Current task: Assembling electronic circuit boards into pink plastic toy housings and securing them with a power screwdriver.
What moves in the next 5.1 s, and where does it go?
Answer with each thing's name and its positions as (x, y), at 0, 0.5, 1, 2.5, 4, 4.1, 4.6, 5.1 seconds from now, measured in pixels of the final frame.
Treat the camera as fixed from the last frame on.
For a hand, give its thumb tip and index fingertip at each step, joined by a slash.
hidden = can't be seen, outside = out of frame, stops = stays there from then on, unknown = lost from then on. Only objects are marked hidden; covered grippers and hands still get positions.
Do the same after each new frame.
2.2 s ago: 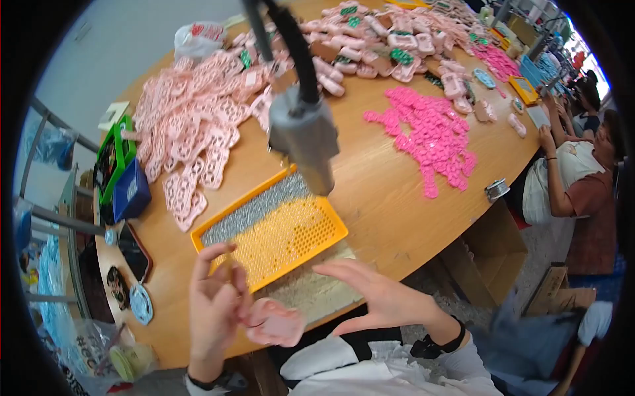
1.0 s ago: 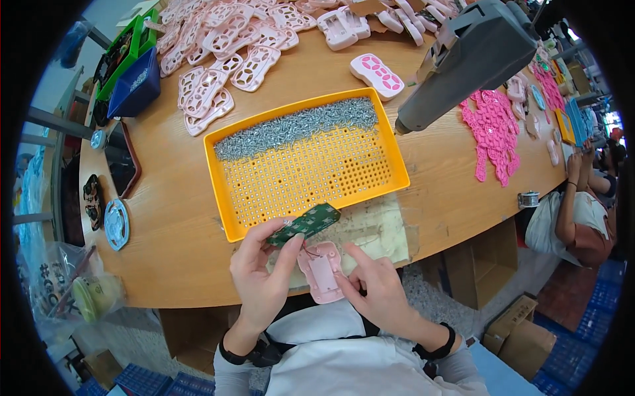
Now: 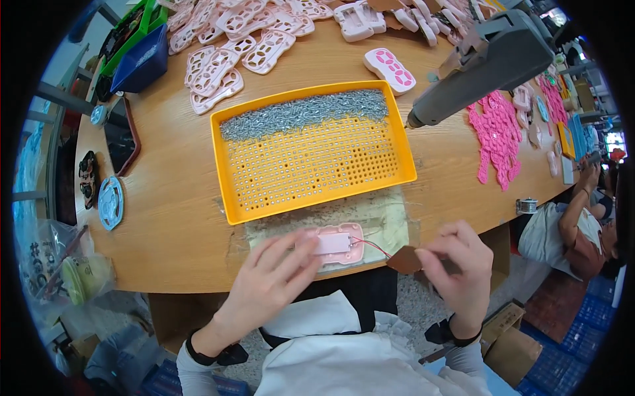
pale pink toy back housing: (335, 246) (311, 233) (315, 244) (331, 242) (320, 241) stops
green circuit board: (417, 260) (352, 248) (316, 237) (329, 233) (317, 238) (314, 239) (315, 259) (319, 260)
left hand: (299, 276)/(314, 259) (330, 263)/(338, 248) (304, 249)/(305, 235) (314, 247)/(319, 228) (305, 248)/(304, 236) (300, 248)/(300, 237) (299, 261)/(302, 251) (302, 264)/(303, 254)
right hand: (421, 249)/(429, 240) (381, 241)/(375, 222) (334, 269)/(353, 209) (347, 262)/(339, 247) (347, 259)/(337, 246) (346, 259)/(337, 246) (347, 259)/(341, 246) (341, 243)/(339, 217)

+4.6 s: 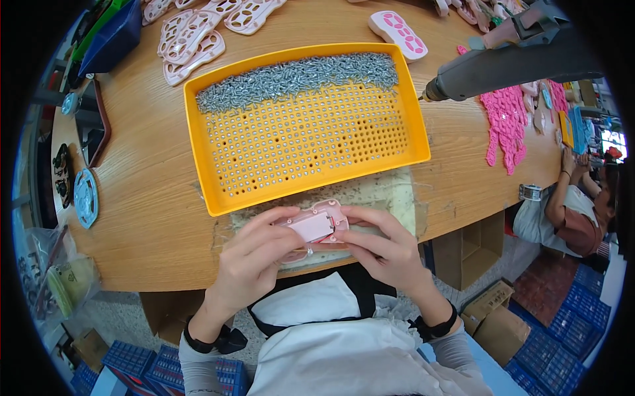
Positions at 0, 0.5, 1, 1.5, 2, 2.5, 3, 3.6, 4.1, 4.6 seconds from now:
green circuit board: (313, 248) (317, 249) (320, 251) (323, 253) (322, 252) (319, 244) (315, 232) (310, 232) (310, 226) (311, 225)
left hand: (294, 251)/(298, 240) (297, 254)/(299, 243) (297, 257)/(304, 245) (299, 259)/(305, 247) (298, 256)/(303, 245) (299, 251)/(299, 239) (295, 250)/(303, 225) (291, 247)/(290, 229) (306, 257)/(322, 230) (305, 255)/(322, 231)
right hand: (348, 246)/(341, 232) (342, 230)/(338, 199) (340, 228)/(339, 207) (343, 231)/(341, 215) (343, 233)/(335, 217) (344, 263)/(345, 252) (344, 258)/(329, 240) (336, 255)/(329, 243) (335, 249)/(333, 241) (346, 246)/(342, 234)

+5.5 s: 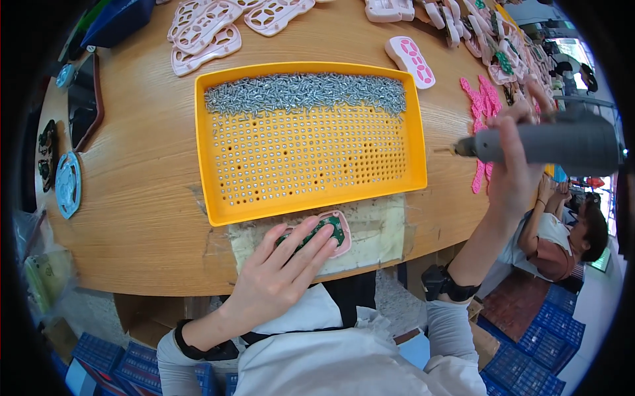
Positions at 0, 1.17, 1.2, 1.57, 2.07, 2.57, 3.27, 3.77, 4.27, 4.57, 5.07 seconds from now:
gray power screwdriver: (546, 144) (479, 171) (479, 173) (490, 284) (433, 297) (437, 305) (470, 258) (476, 268) (431, 287) (429, 292) (426, 297)
right hand: (496, 115)/(515, 94) (537, 322)/(491, 106) (538, 322)/(494, 104) (497, 358)/(535, 259) (431, 343)/(444, 271) (445, 388)/(433, 266) (513, 333)/(502, 212) (536, 318)/(479, 232) (410, 304)/(422, 273) (415, 305)/(417, 279) (413, 309)/(408, 282)

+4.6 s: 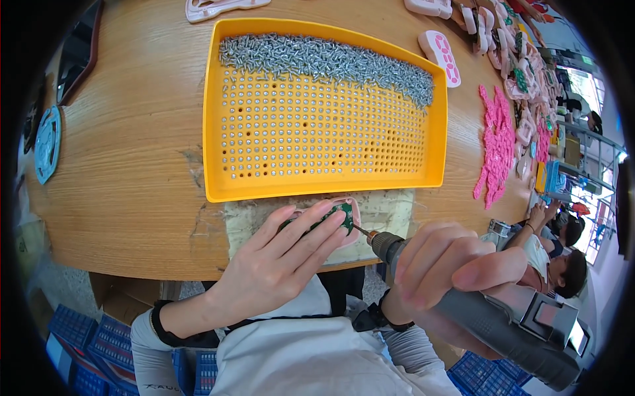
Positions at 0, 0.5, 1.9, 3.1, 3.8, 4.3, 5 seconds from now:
gray power screwdriver: (478, 302) (476, 305) (523, 212) (527, 232) (465, 302) (462, 304) (525, 202)
right hand: (450, 312)/(452, 285) (446, 316)/(443, 287) (544, 323)/(538, 157) (557, 342)/(571, 186) (477, 341)/(472, 288) (473, 366)/(448, 285) (556, 310)/(544, 157)

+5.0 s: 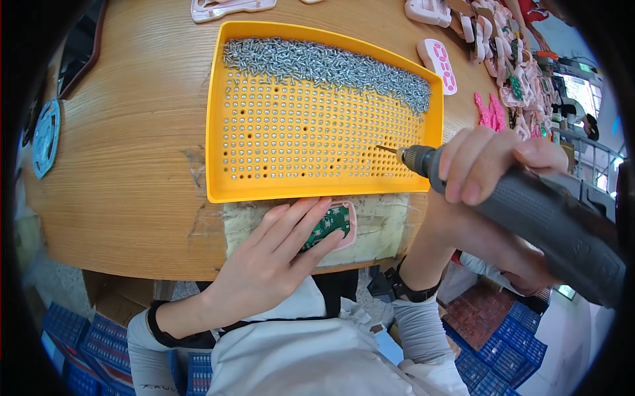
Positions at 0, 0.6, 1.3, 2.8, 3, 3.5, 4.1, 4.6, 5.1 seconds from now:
pale pink toy back housing: (323, 227) (323, 227) (320, 221) (332, 222) (318, 227) (271, 307) (324, 383) outside outside
green circuit board: (325, 224) (324, 224) (321, 220) (333, 220) (318, 223) (271, 294) (328, 372) outside outside
gray power screwdriver: (521, 208) (512, 198) (417, 343) (486, 357) (541, 241) (534, 181) (523, 166) (519, 170) (523, 171)
left hand: (304, 257)/(333, 234) (307, 258)/(336, 231) (298, 252)/(308, 213) (311, 261)/(319, 215) (303, 273)/(302, 218) outside/(195, 260) unknown
right hand: (550, 311)/(540, 167) (542, 297)/(514, 115) (442, 375)/(438, 363) (542, 355)/(553, 288) (553, 282)/(535, 173) (549, 234)/(518, 140) (543, 225)/(512, 132) (540, 221)/(505, 156) (541, 221)/(501, 158)

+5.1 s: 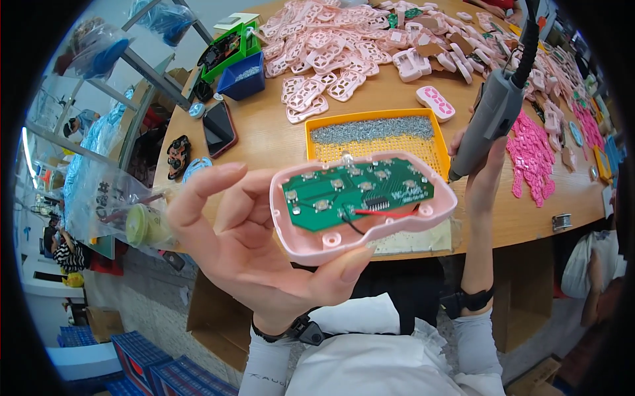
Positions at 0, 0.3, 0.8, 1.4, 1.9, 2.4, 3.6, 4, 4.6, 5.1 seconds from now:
pale pink toy back housing: (359, 206) (348, 198) (344, 197) (345, 199) (349, 194) (349, 183) (377, 231) stops
green circuit board: (356, 193) (346, 179) (344, 183) (336, 190) (336, 185) (338, 178) (378, 226) stops
gray power screwdriver: (489, 124) (491, 120) (489, 120) (488, 121) (489, 123) (487, 120) (476, 109) stops
pale pink front cover with cutouts: (346, 84) (346, 84) (346, 84) (346, 84) (346, 84) (346, 84) (346, 84) (333, 75) (364, 181) (363, 189)
hot pink button pad: hidden hidden hidden hidden hidden hidden (516, 152) (506, 174) (370, 188) (369, 190)
left hand: (371, 254)/(221, 154) (366, 240)/(210, 153) (341, 230)/(210, 159) (376, 247)/(207, 179) (377, 247)/(222, 172) (356, 226)/(248, 167) (337, 105)/(329, 90) (335, 89)/(330, 71) (367, 212)/(351, 171) (354, 203)/(356, 183)
right hand: (506, 137)/(466, 127) (508, 138)/(469, 114) unknown

